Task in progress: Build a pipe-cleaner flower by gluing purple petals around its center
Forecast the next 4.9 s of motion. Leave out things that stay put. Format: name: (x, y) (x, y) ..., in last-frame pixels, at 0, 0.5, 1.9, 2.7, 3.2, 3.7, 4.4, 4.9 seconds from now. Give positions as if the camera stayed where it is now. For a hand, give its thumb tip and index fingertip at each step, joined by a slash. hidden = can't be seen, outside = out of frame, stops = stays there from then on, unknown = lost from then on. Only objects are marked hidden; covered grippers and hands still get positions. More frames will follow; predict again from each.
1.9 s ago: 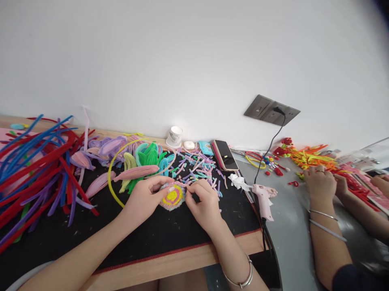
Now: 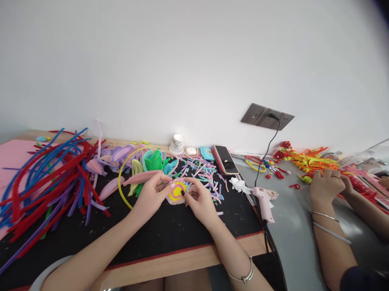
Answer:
left hand: (175, 184)/(171, 182) (177, 193)/(181, 185) (180, 195)/(179, 189) (176, 184)/(175, 181) (175, 184)/(170, 184) (174, 186)/(169, 185) stops

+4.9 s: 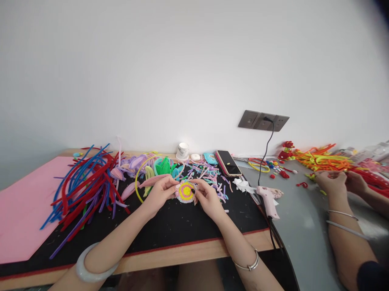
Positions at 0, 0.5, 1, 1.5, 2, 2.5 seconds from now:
right hand: (196, 192)/(189, 183) (195, 192)/(190, 183) (195, 192)/(189, 183) (195, 192)/(189, 183) (195, 191)/(190, 181) (202, 183)/(203, 185)

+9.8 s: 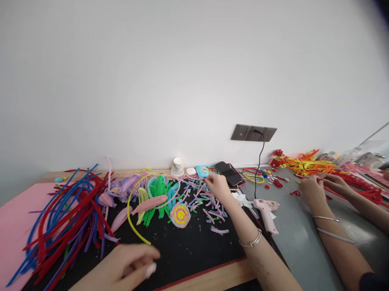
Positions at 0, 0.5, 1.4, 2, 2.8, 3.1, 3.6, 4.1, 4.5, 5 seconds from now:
yellow and pink spiral pipe-cleaner flower center: (180, 215) (180, 215) (182, 203) stops
left hand: (157, 252)/(158, 249) (173, 208)/(176, 207) (175, 201)/(176, 194) (175, 200)/(177, 196) (175, 200)/(175, 195) (175, 201)/(175, 196) stops
right hand: (207, 181)/(205, 185) (190, 211)/(188, 208) (189, 199)/(186, 193) stops

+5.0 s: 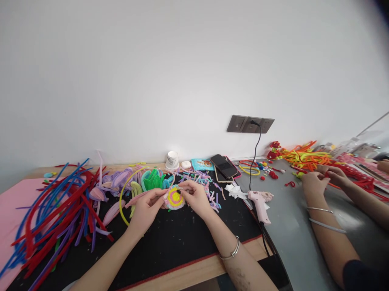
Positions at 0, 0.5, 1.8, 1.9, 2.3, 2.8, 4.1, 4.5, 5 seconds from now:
yellow and pink spiral pipe-cleaner flower center: (175, 197) (175, 197) (176, 198) (175, 197) (175, 198) (175, 197) (181, 189) (199, 174) (182, 187)
left hand: (167, 195)/(169, 192) (168, 195)/(169, 192) (167, 195)/(169, 191) (167, 195)/(169, 191) (167, 196)/(169, 191) (167, 195)/(170, 190) (161, 189)/(155, 195) (157, 187)/(146, 187) (165, 193)/(162, 181)
right hand: (180, 192)/(178, 189) (180, 193)/(178, 189) (181, 193)/(178, 188) (181, 193)/(178, 188) (181, 193)/(178, 189) (181, 192)/(178, 188) (187, 184)/(187, 181) (205, 173)/(206, 171) (188, 183)/(191, 178)

